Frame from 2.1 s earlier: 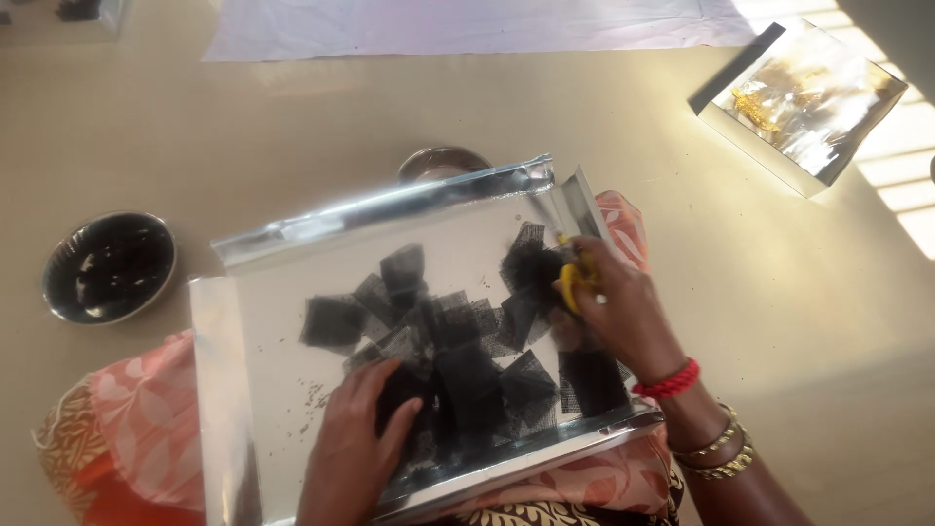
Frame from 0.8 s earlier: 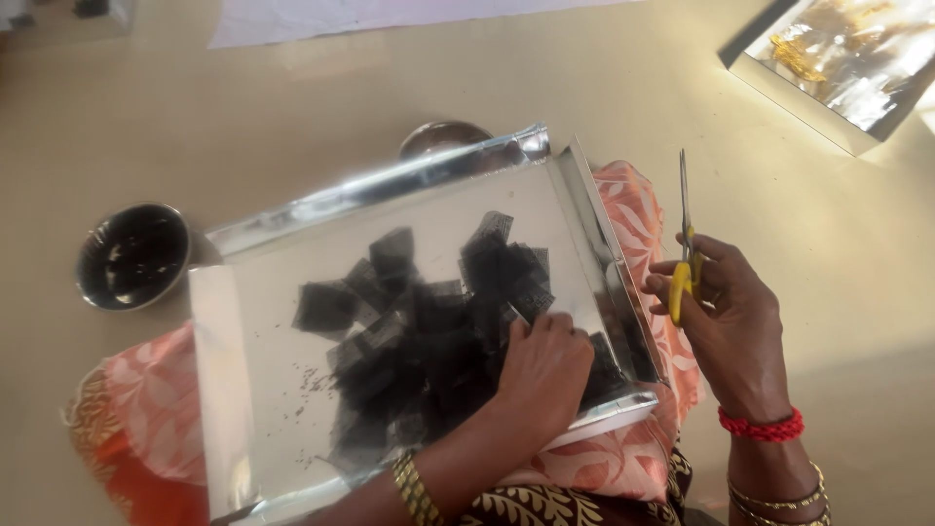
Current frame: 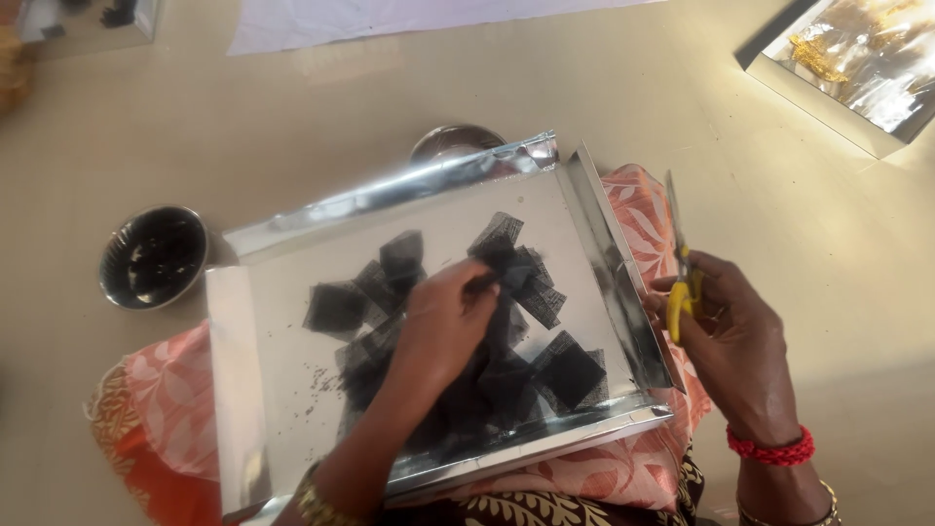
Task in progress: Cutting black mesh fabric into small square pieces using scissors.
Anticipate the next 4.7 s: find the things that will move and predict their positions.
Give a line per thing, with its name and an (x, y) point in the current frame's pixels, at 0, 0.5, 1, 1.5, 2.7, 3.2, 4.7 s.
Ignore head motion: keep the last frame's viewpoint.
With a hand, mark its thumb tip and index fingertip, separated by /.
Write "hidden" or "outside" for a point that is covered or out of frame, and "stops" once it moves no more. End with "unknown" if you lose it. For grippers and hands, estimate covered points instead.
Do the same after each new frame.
yellow-handled scissors: (682, 269) (577, 290) (610, 278) (578, 294) (608, 279) (635, 267) (613, 274)
pile of black mesh squares: (453, 351) (451, 352) (457, 358) (460, 359) (460, 342) (467, 350) (473, 356)
left hand: (494, 294)/(493, 283) (520, 339)/(532, 349) (478, 329)/(485, 328) (482, 322)/(497, 319) (514, 407)/(508, 367) (523, 280)/(512, 252) (501, 329)/(497, 322)
right hand: (667, 304)/(681, 258) (554, 332)/(559, 276) (584, 316)/(589, 268) (557, 333)/(559, 281) (603, 315)/(606, 266) (622, 301)/(632, 257) (610, 310)/(612, 261)

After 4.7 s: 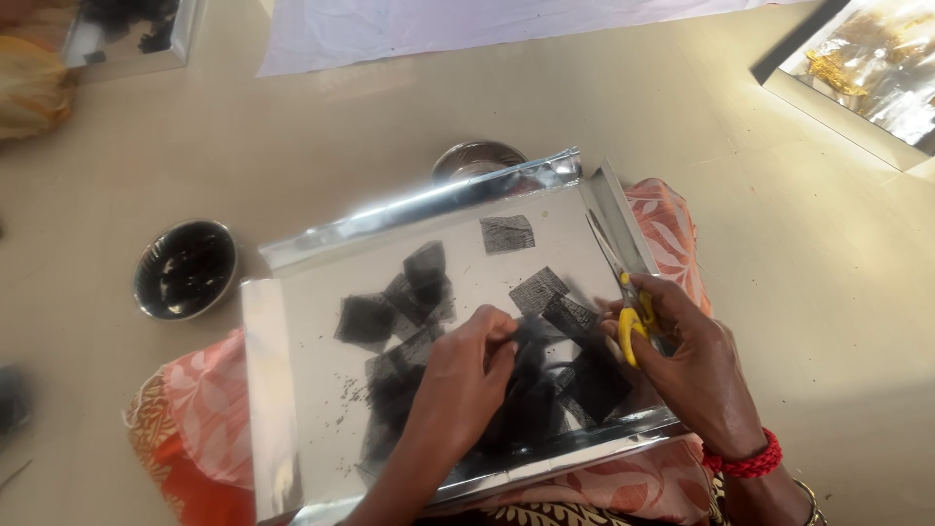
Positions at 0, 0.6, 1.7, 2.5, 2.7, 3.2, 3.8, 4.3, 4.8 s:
yellow-handled scissors: (628, 291) (582, 306) (541, 326) (591, 328) (553, 339) (636, 274) (621, 293) (616, 297) (635, 289)
pile of black mesh squares: (489, 373) (486, 380) (476, 385) (489, 392) (485, 386) (492, 378) (517, 386) (514, 384) (533, 370)
left hand: (517, 346)/(513, 339) (508, 346)/(513, 348) (503, 436)/(491, 419) (462, 453)/(436, 398) (531, 483)/(516, 424) (407, 351)/(391, 321) (491, 372)/(503, 343) (460, 471)/(421, 362) (490, 426)/(457, 346)
right hand: (626, 326)/(627, 278) (564, 357)/(558, 305) (554, 362)/(540, 310) (597, 360)/(588, 314) (562, 370)/(556, 329) (630, 316)/(643, 271) (623, 333)/(629, 280) (626, 339)/(622, 295) (634, 326)/(634, 280)

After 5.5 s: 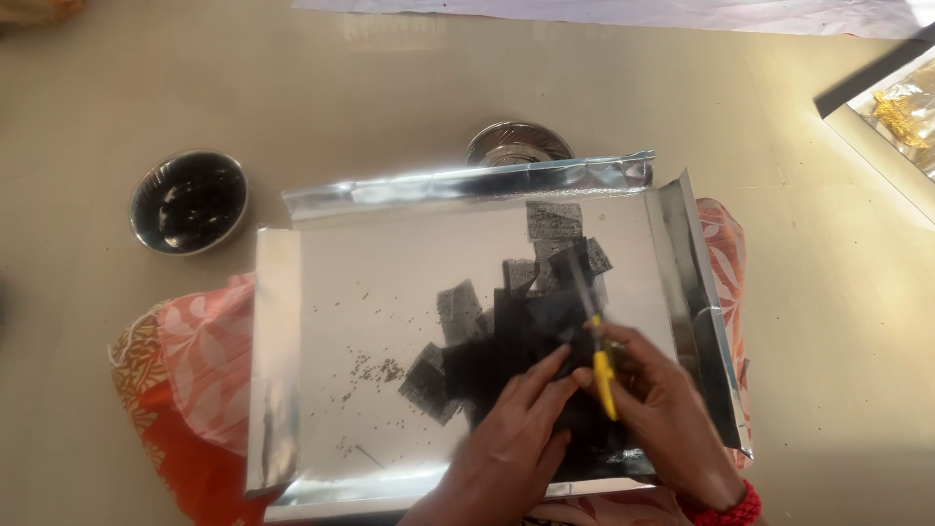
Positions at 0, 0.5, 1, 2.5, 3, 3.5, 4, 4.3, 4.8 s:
yellow-handled scissors: (596, 332) (722, 307) (636, 335) (653, 321) (651, 327) (653, 325) (653, 327) (657, 314) (621, 330)
pile of black mesh squares: (523, 348) (549, 353) (538, 362) (534, 348) (538, 348) (531, 346) (529, 350) (536, 357) (529, 351)
left hand: (570, 452)/(573, 380) (474, 361)/(476, 321) (473, 366)/(474, 335) (554, 355)/(549, 319) (504, 273)/(512, 273) (472, 281)/(462, 247) (527, 305)/(529, 297) (561, 346)/(577, 344) (578, 371)/(581, 371)
right hand: (585, 381)/(585, 331) (687, 337)/(711, 282) (642, 376)/(637, 323) (649, 356)/(669, 325) (649, 368)/(664, 320) (653, 365)/(667, 314) (651, 370)/(666, 311) (627, 363)/(637, 303) (602, 373)/(618, 320)

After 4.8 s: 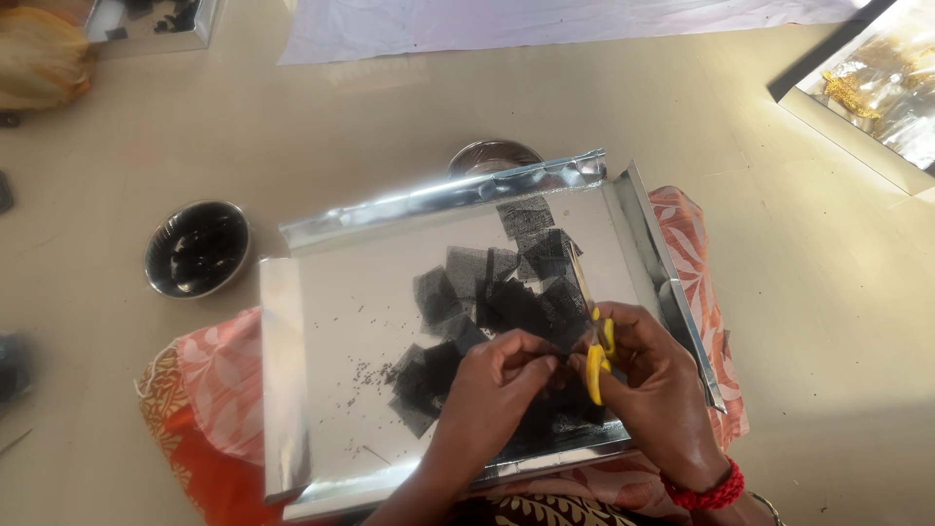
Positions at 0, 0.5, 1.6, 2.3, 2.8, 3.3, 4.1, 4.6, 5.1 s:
yellow-handled scissors: (595, 321) (604, 318) (644, 293) (599, 321) (579, 323) (624, 328) (615, 333) (633, 318) (620, 335)
left hand: (555, 364)/(560, 365) (536, 352)/(547, 355) (522, 326)/(518, 313) (545, 398)/(537, 371) (533, 403)/(501, 345) (504, 450)/(455, 365) (392, 406)/(391, 395) (359, 409)/(349, 391) (320, 394)/(301, 371)
right hand: (581, 365)/(591, 313) (585, 358)/(587, 310) (619, 331)/(628, 279) (601, 359)/(600, 314) (588, 358)/(580, 315) (629, 360)/(624, 319) (624, 362)/(641, 333) (638, 351)/(655, 341) (665, 362)/(650, 349)

